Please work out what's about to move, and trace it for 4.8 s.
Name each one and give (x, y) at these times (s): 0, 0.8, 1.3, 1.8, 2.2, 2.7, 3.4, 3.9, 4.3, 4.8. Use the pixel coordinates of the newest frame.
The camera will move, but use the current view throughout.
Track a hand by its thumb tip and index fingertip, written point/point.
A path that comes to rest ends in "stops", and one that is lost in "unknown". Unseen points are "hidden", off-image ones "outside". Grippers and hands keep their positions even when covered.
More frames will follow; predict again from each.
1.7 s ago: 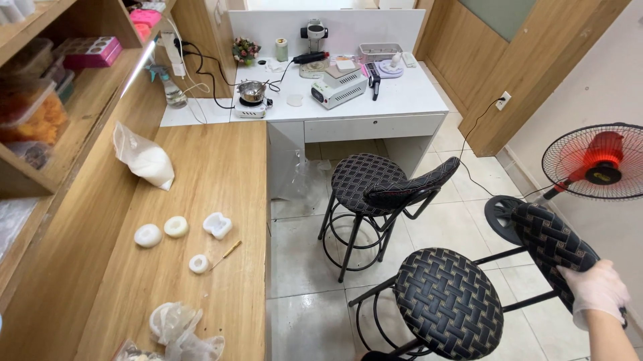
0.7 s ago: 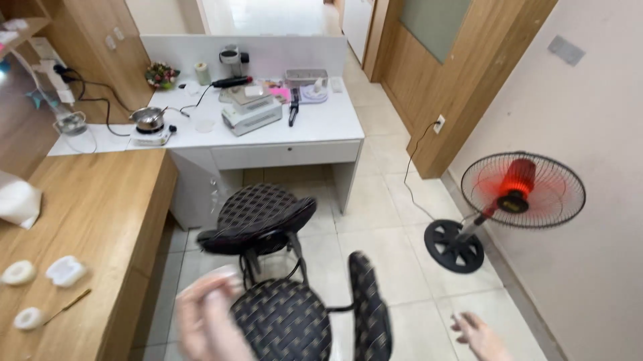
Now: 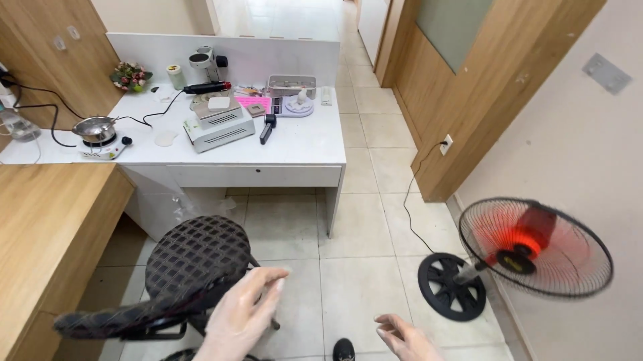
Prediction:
white square four-flower mold: (218, 102) (218, 102) (218, 102) (229, 125) (216, 104) (189, 103) (126, 127) (86, 140) (85, 146) (96, 148)
yellow-handled scraper: hidden (257, 108) (257, 108) (257, 108) (257, 108) (252, 115) (232, 88) (117, 146) (116, 155) (121, 152)
left hand: (280, 285)/(283, 271) (274, 182)/(265, 177) (255, 145)/(238, 127) (236, 144)/(230, 120) (231, 124)/(216, 108) (209, 113)/(184, 116) (147, 135)/(122, 132) (106, 145)/(91, 146) (103, 151)/(93, 152) (111, 151)/(105, 154)
right hand: (383, 333)/(381, 321) (362, 191)/(359, 191) (317, 135)/(315, 140) (277, 135)/(279, 140) (267, 115)/(271, 119) (251, 114)/(254, 112) (228, 87)/(229, 88) (119, 137)/(114, 136) (116, 147)/(115, 147) (117, 145)/(120, 145)

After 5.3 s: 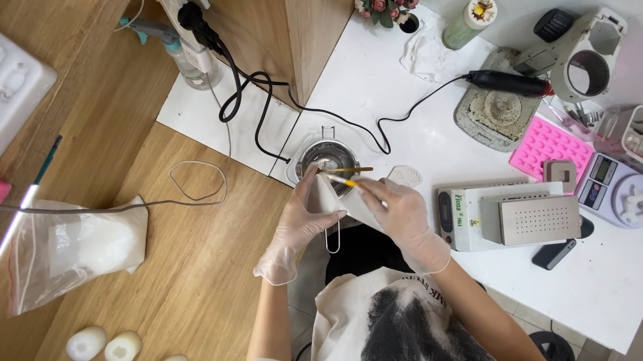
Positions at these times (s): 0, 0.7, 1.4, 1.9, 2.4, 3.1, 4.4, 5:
white square four-flower mold: (323, 196) (330, 196) (545, 223) (544, 144) stops
yellow-handled scraper: (348, 183) (385, 194) (574, 214) (569, 139) (588, 127) (501, 156) (549, 125) (321, 163)
left hand: (346, 217)/(315, 165) (300, 177)/(340, 162) (548, 223)/(528, 197) (574, 246)/(545, 213) (516, 252)/(471, 232) (488, 253)/(455, 239) (469, 245)/(441, 229) (431, 254)/(412, 230)
right hand: (362, 190)/(362, 180) (390, 207)/(391, 191) (567, 223)/(552, 219) (573, 144)/(568, 145) (591, 135)/(592, 129) (502, 165)/(498, 155) (539, 143)/(531, 137) (326, 170)/(327, 159)

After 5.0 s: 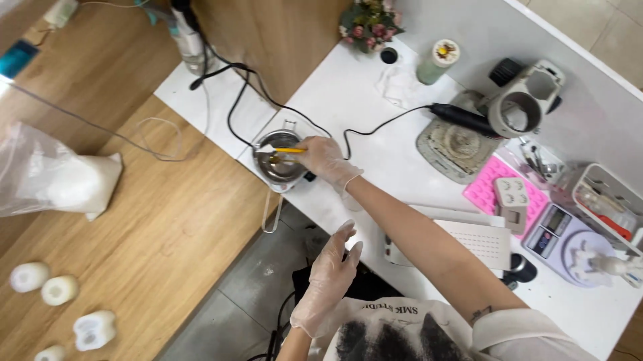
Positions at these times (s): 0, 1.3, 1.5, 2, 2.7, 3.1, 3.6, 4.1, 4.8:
yellow-handled scraper: (287, 150) (467, 193) (448, 194) (448, 184) (334, 147) (288, 135) (476, 196) (541, 155) (526, 151)
flat translucent leaf-shaped mold: (353, 187) (353, 187) (353, 187) (353, 187) (353, 187) (353, 187) (357, 186) (355, 186) (471, 227)
stack of two cardboard boxes: (460, 243) (460, 243) (460, 243) (460, 243) (460, 243) (460, 243) (460, 243) (460, 243) (458, 229)
left hand: (360, 246)/(351, 224) (388, 259)/(382, 242) (394, 266)/(386, 247) (402, 274)/(392, 256) (390, 262)/(383, 246) (332, 235)/(332, 218) (359, 212)/(345, 187) (362, 205)/(337, 181) (473, 249)/(463, 204)
right hand: (291, 157)/(295, 150) (479, 197)/(478, 187) (470, 195)/(464, 188) (464, 190)/(461, 182) (347, 160)/(346, 151) (288, 142)/(293, 133) (489, 203)/(485, 191) (552, 160)/(555, 148) (507, 246)/(497, 241)

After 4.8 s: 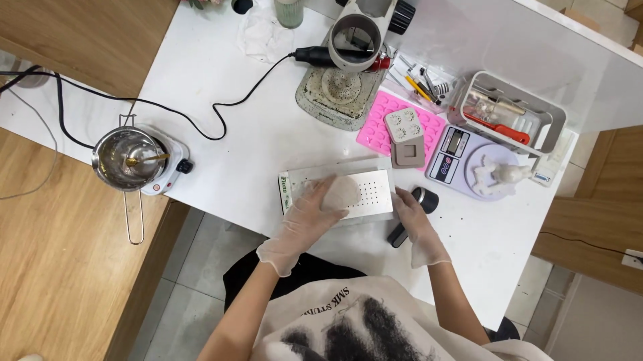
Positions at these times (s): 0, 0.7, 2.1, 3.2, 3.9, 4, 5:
flat translucent leaf-shaped mold: (342, 193) (318, 189) (267, 169) stops
stack of two cardboard boxes: (340, 195) (323, 194) (263, 182) stops
steel melting pot with wire handle: (129, 158) (129, 158) (125, 164) (189, 158) (185, 153) (186, 154) (190, 156)
small gold spoon: (148, 159) (148, 159) (146, 154) (242, 167) (257, 166) (266, 170) (234, 167)
left hand: (343, 216)/(328, 172) (293, 219)/(252, 192) (150, 203)/(160, 214) (200, 213)/(201, 223) (199, 205)/(201, 216) (200, 205)/(202, 216) (203, 207)/(205, 218)
right hand: (394, 197)/(394, 191) (368, 194)/(375, 192) (159, 144)/(166, 141) (271, 154)/(262, 163) (288, 153)/(280, 160) (296, 159)/(289, 165) (252, 164)/(247, 167)

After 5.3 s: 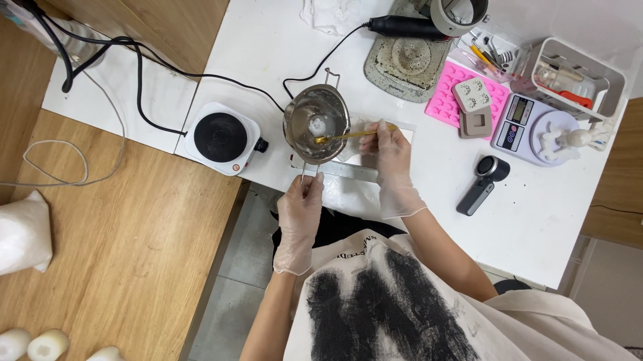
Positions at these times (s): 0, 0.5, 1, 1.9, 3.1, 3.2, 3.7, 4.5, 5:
small gold spoon: (353, 134) (380, 148) (372, 146) (371, 140) (371, 147) (370, 149) (366, 150) (364, 152) (366, 144)
right hand: (383, 122)/(369, 132) (411, 139)/(398, 149) (389, 147)/(386, 148) (403, 130)/(390, 139) (389, 144)/(385, 145) (388, 145)/(384, 147) (377, 155)/(379, 152) (375, 161)/(376, 154) (375, 147)/(376, 145)

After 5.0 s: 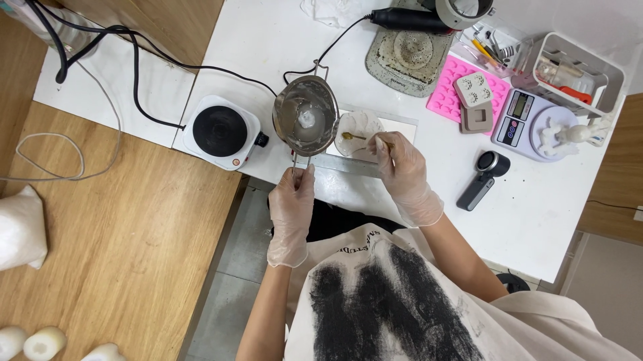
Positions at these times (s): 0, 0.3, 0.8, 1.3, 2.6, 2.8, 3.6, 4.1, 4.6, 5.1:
right hand: (375, 142)/(376, 140) (378, 132)/(378, 131) (375, 132)/(376, 129) (375, 134)/(376, 132) (380, 133)/(378, 134) (381, 126)/(380, 128) (384, 124)/(382, 130) (386, 129)/(384, 134) (384, 136)/(382, 139) (388, 134)/(385, 138)

